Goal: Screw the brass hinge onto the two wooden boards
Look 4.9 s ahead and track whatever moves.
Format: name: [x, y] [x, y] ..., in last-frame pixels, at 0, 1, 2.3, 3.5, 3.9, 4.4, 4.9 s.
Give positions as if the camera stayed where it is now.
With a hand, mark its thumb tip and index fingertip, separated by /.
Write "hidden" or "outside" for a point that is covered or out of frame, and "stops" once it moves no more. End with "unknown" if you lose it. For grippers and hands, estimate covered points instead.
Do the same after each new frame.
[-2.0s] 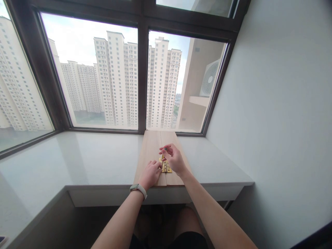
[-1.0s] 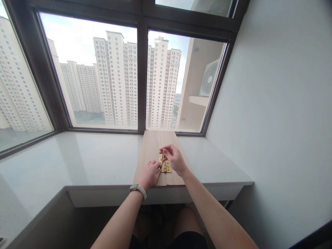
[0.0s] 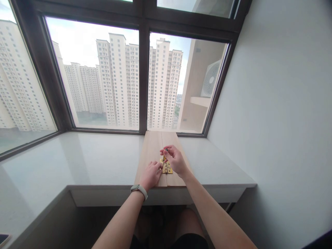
small yellow and black screwdriver: [164, 156] [164, 157] [165, 155] [180, 152] [182, 152] [185, 153] [179, 164]
right hand: [165, 150]/[164, 150] [165, 151]/[165, 152] [163, 154]/[164, 152] [180, 149]/[182, 150] [183, 147]/[184, 148] [182, 151]/[181, 151] [173, 164]/[174, 164]

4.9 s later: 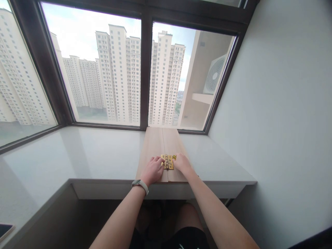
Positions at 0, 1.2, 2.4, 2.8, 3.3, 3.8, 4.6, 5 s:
small yellow and black screwdriver: [180, 160] [180, 163] [180, 162] [183, 153] [178, 155] [177, 155] [174, 153] [175, 152]
right hand: [174, 160]/[176, 160] [173, 165]/[171, 165] [170, 162]/[172, 162] [185, 141]/[180, 149] [182, 146]/[180, 154] [179, 145]/[177, 155] [176, 143]/[175, 144] [180, 141]/[174, 143]

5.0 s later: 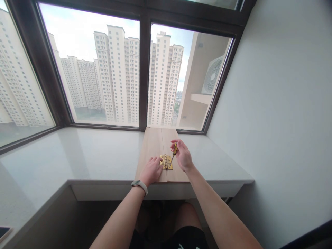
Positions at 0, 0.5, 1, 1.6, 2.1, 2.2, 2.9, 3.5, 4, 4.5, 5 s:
right hand: [179, 141]/[173, 143] [176, 141]/[173, 144] [173, 143]/[172, 145] [171, 144]/[171, 145] [170, 145]/[172, 146] [171, 144]/[172, 145] [178, 143]/[173, 146] [173, 144]/[172, 147] [172, 145]/[173, 147] [175, 145]/[173, 148] [176, 144]/[172, 147]

